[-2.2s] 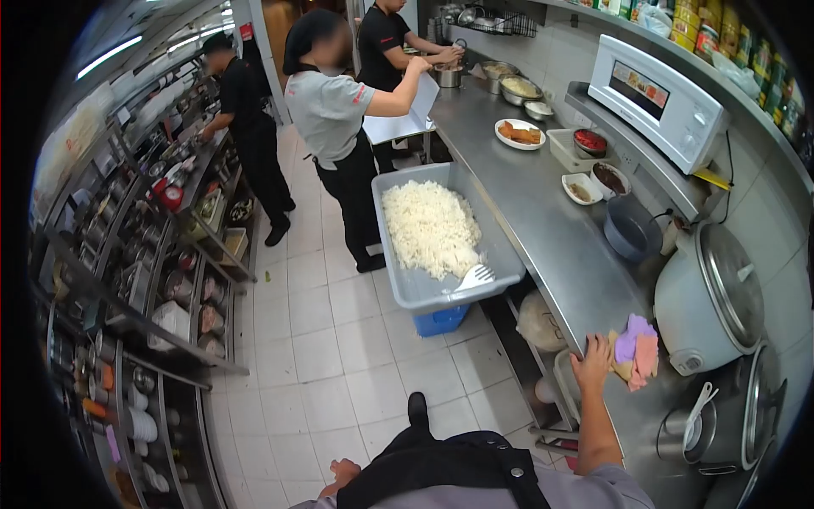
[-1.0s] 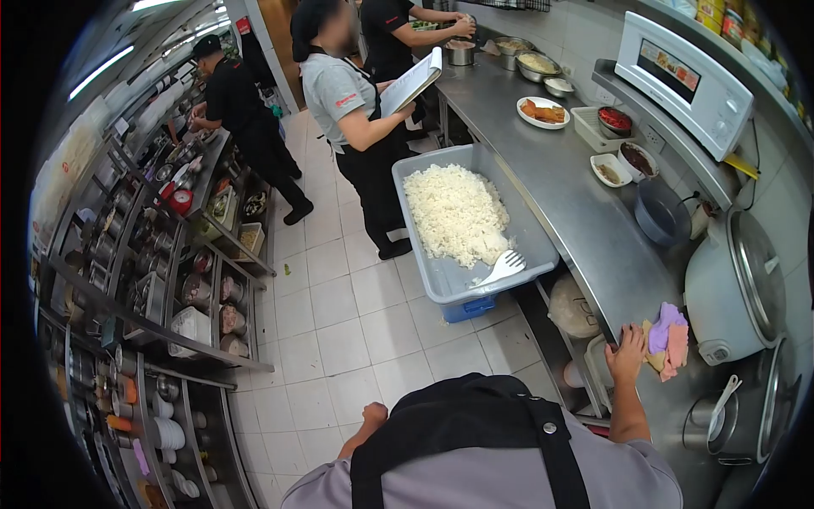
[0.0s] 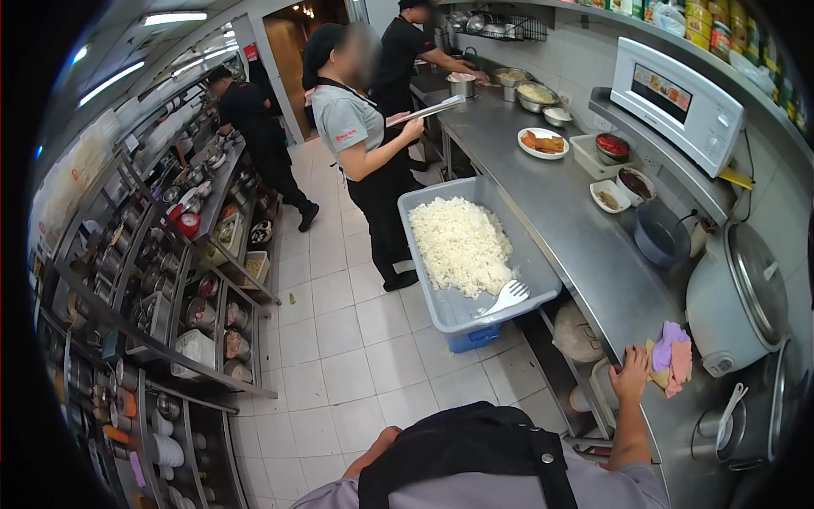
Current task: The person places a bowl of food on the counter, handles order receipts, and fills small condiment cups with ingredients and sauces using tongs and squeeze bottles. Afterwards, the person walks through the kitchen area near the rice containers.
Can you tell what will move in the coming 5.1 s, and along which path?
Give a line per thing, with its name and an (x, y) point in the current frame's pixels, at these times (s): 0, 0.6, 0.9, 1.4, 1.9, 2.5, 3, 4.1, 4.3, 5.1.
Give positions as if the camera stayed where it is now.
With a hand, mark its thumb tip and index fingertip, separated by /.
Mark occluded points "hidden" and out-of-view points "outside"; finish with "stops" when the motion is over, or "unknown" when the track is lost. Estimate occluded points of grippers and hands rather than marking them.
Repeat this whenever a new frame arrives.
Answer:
left hand: (409, 433)/(403, 433) (409, 430)/(405, 432) (413, 418)/(411, 419) (409, 436)/(405, 435) (399, 429)/(399, 430) (403, 429)/(403, 431) (410, 428)/(407, 429) (408, 441)/(405, 442) (409, 441)/(405, 441) (407, 431)/(402, 430)

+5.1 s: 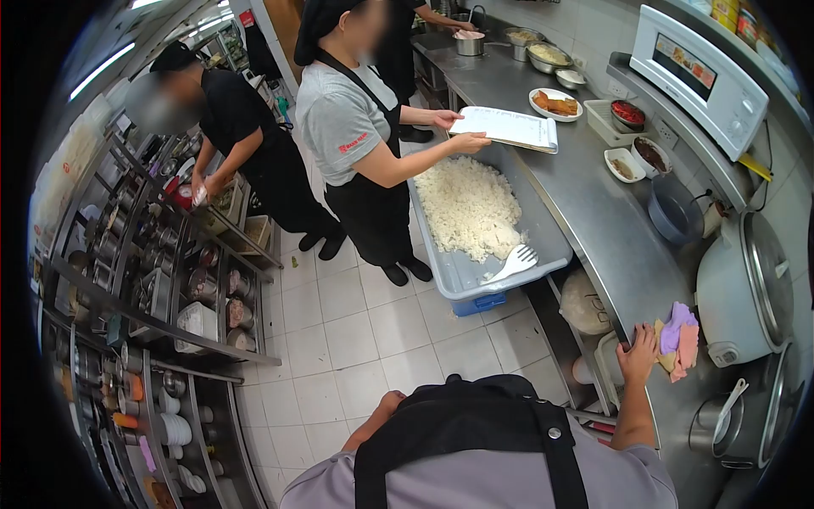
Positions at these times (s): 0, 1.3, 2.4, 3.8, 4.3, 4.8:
left hand: (410, 400)/(405, 400) (434, 353)/(431, 357) (459, 181)/(645, 264) unknown

